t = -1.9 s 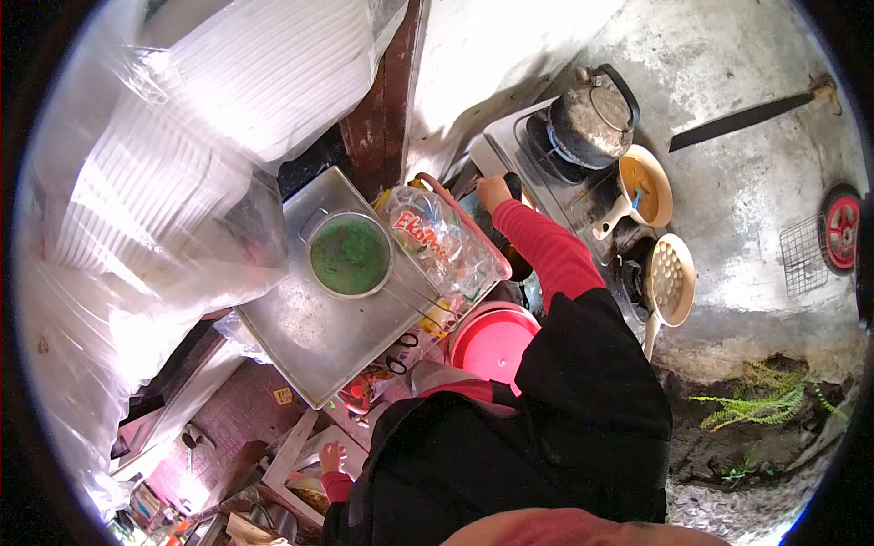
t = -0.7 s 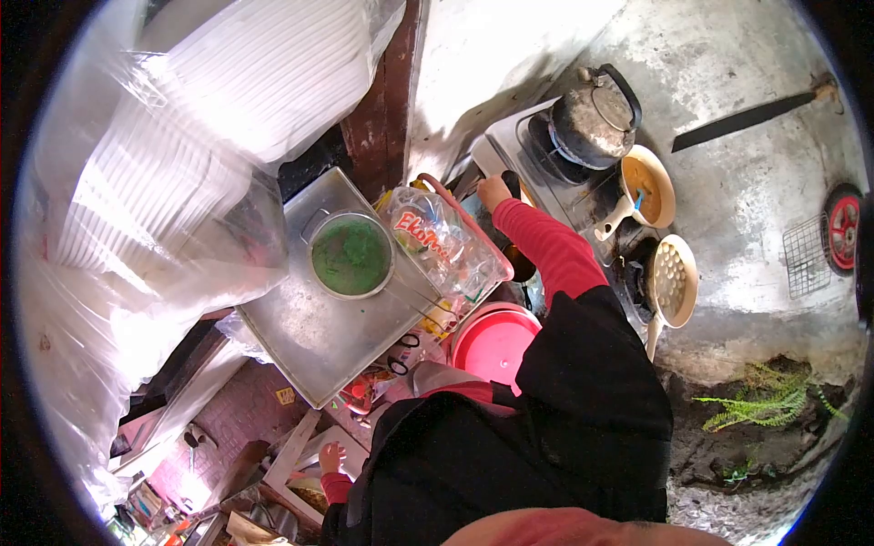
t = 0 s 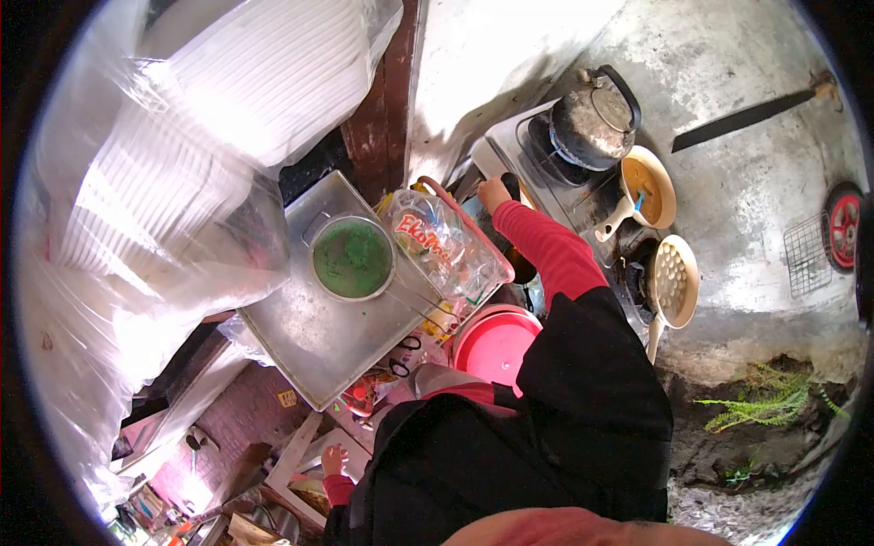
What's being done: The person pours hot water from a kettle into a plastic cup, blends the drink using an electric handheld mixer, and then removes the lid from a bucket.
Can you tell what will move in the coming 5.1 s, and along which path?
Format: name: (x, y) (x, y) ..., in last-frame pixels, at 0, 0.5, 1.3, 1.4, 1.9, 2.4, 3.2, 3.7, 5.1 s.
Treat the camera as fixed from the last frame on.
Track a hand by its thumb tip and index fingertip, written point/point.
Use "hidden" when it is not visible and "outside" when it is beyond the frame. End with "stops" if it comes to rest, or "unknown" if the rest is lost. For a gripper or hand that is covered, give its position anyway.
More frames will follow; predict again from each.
blackened metal kettle: (593, 124) (593, 124) (593, 124) (593, 124) (594, 125) (590, 132) hidden hidden outside
yellow pot holder with black trim: (512, 186) (512, 187) (513, 182) (515, 182) (631, 75) (611, 84) hidden hidden outside
left hand: (337, 439)/(340, 439) (337, 439)/(340, 439) (338, 440)/(341, 442) (338, 440)/(341, 441) (330, 425)/(333, 429) (332, 437)/(334, 442) (374, 487)/(374, 488) (477, 526)/(474, 524) outside
right hand: (484, 191)/(487, 190) (484, 192)/(487, 192) (484, 190)/(487, 190) (485, 189)/(488, 189) (630, 68)/(637, 72) (610, 84)/(619, 81) (451, 184)/(460, 145) outside outside

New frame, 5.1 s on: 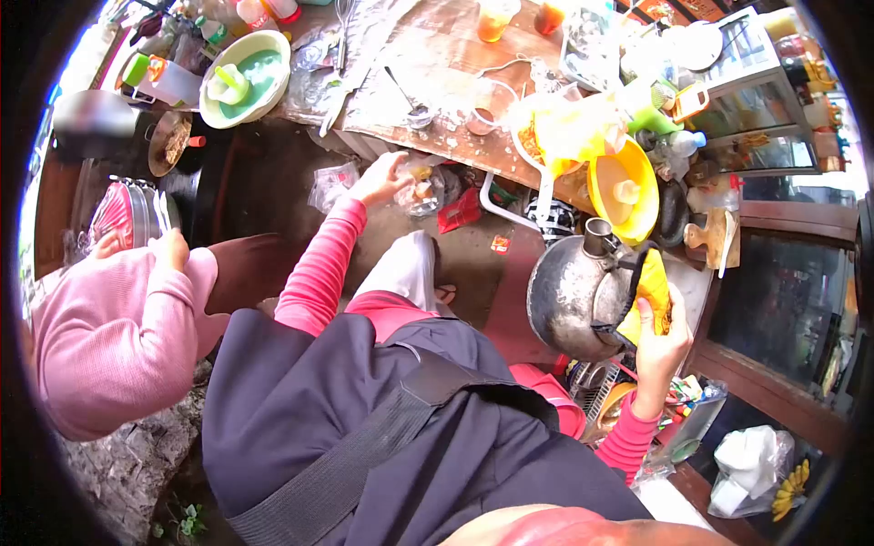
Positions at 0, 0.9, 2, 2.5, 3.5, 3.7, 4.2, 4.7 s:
blackened metal kettle: (580, 295) (502, 211) (469, 184) (467, 182) (466, 182) (464, 181) (476, 192) (487, 202)
yellow pot holder with black trim: (647, 296) (519, 146) (457, 96) (454, 91) (461, 91) (464, 93) (486, 109) (505, 122)
clear plastic cup with dark drink mix: (419, 112) (438, 121) (434, 112) (434, 112) (434, 112) (434, 112) (432, 112) (436, 93)
metal spoon: (402, 91) (418, 105) (417, 103) (417, 103) (417, 103) (417, 103) (418, 103) (422, 87)
left hand: (412, 176)/(405, 150) (427, 136)/(435, 104) (386, 121)/(394, 108) (379, 121)/(384, 118) (385, 120)/(390, 118) (398, 115)/(400, 117) (412, 107)/(413, 109) (416, 87)/(417, 91)
right hand: (644, 298)/(666, 281) (522, 161)/(542, 129) (465, 108)/(479, 86) (458, 100)/(474, 82) (463, 102)/(479, 86) (466, 104)/(483, 85) (485, 116)/(509, 99) (503, 130)/(527, 114)

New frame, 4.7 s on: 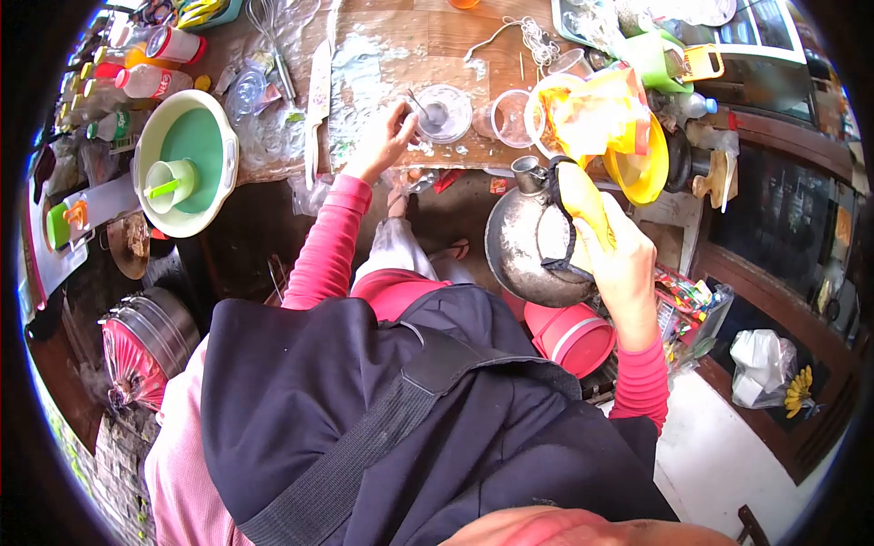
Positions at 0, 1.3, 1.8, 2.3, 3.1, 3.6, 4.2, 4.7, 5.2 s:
blackened metal kettle: (541, 243) (689, 371) (686, 410) (687, 422) (654, 434) hidden hidden hidden hidden
yellow pot holder with black trim: (582, 205) (707, 361) (702, 409) (696, 440) (666, 452) hidden hidden hidden hidden
clear plastic cup with dark drink mix: (442, 113) hidden hidden hidden hidden hidden (434, 126) (434, 126) (425, 117)
left hand: (417, 114)/(416, 114) (451, 238)/(444, 233) (533, 252)/(529, 250) (650, 229)/(647, 228) (670, 238)/(669, 234) unknown
right hand: (585, 220)/(603, 191) (700, 371)/(709, 367) (704, 413)/(707, 415) (702, 438)/(696, 444) (673, 442)/(672, 444) unknown

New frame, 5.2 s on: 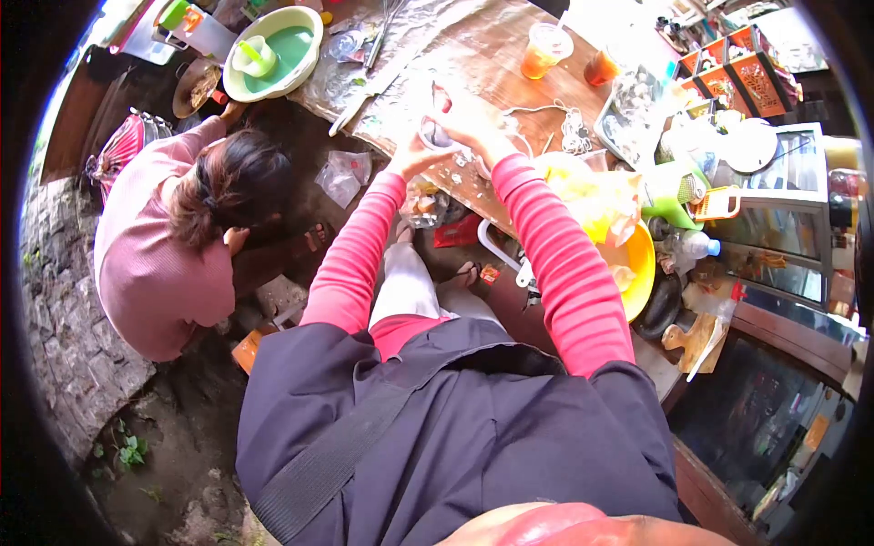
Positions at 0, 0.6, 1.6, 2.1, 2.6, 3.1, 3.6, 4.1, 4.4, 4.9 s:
clear plastic cup with dark drink mix: (440, 126) (433, 118) (459, 124) (457, 120) (453, 117) (446, 115) (437, 110) (426, 96) stops
metal spoon: (436, 106) (430, 97) (450, 110) (443, 118) (444, 115) (445, 105) (430, 95) (423, 73) (423, 69) (412, 81)
left hand: (455, 148)/(439, 109) (439, 135)/(436, 81) (459, 137)/(462, 84) (456, 136)/(459, 79) (451, 132)/(454, 73) (445, 129)/(447, 69) (437, 123)/(433, 65) (430, 104)/(422, 50) (426, 106)/(418, 51) (422, 107)/(414, 52)
right hand: (427, 106)/(433, 90) (440, 118)/(429, 100) (460, 127)/(458, 101) (448, 141)/(442, 117) (441, 121)/(446, 102) (443, 112)/(452, 97) (434, 102)/(436, 87) (428, 78)/(428, 66) (421, 79)/(425, 63) (413, 83)/(417, 77)

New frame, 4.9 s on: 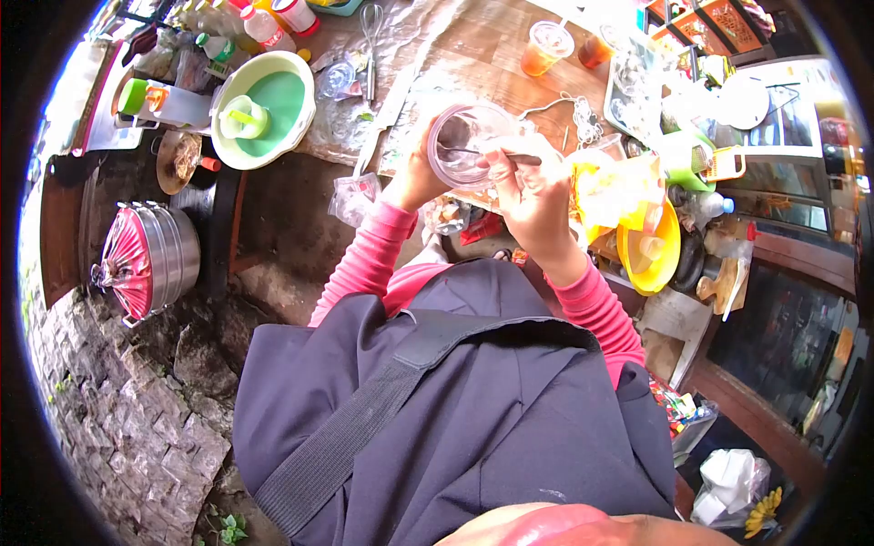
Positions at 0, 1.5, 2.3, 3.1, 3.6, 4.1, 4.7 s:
clear plastic cup with dark drink mix: (471, 145) (478, 141) (529, 63) (535, 68) (527, 107) (521, 120) (513, 123)
metal spoon: (489, 153) (495, 151) (555, 50) (591, 51) (577, 105) (566, 113) (538, 130)
left hand: (482, 161)/(464, 106) (490, 159)/(473, 99) (539, 110)/(564, 11) (539, 123)/(565, 14) (535, 143)/(554, 57) (531, 141)/(541, 66) (524, 147)/(522, 71)
right hand: (491, 154)/(493, 148) (509, 149)/(509, 141) (566, 33)/(557, 43) (610, 29)/(587, 36) (584, 106)/(583, 94) (571, 118)/(574, 111) (555, 128)/(554, 122)

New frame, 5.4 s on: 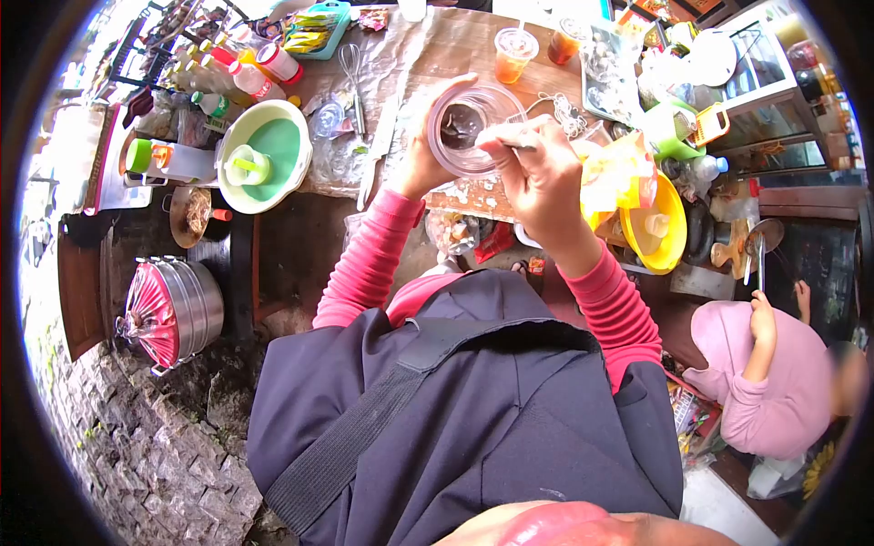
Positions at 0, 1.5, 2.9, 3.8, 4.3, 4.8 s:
clear plastic cup with dark drink mix: (475, 128) (481, 133) (469, 116) (474, 104) (487, 92) (492, 82)
metal spoon: (486, 138) (509, 133) (482, 129) (496, 103) (515, 91) (508, 88)
left hand: (492, 147)/(467, 79) (493, 151)/(474, 79) (488, 133)/(453, 68) (495, 127)/(450, 54) (501, 117)/(464, 46) (511, 100)/(475, 40)
right hand: (489, 143)/(494, 132) (517, 143)/(521, 131) (502, 138)/(502, 123) (522, 137)/(499, 117) (518, 107)/(522, 87) (514, 95)/(522, 80)

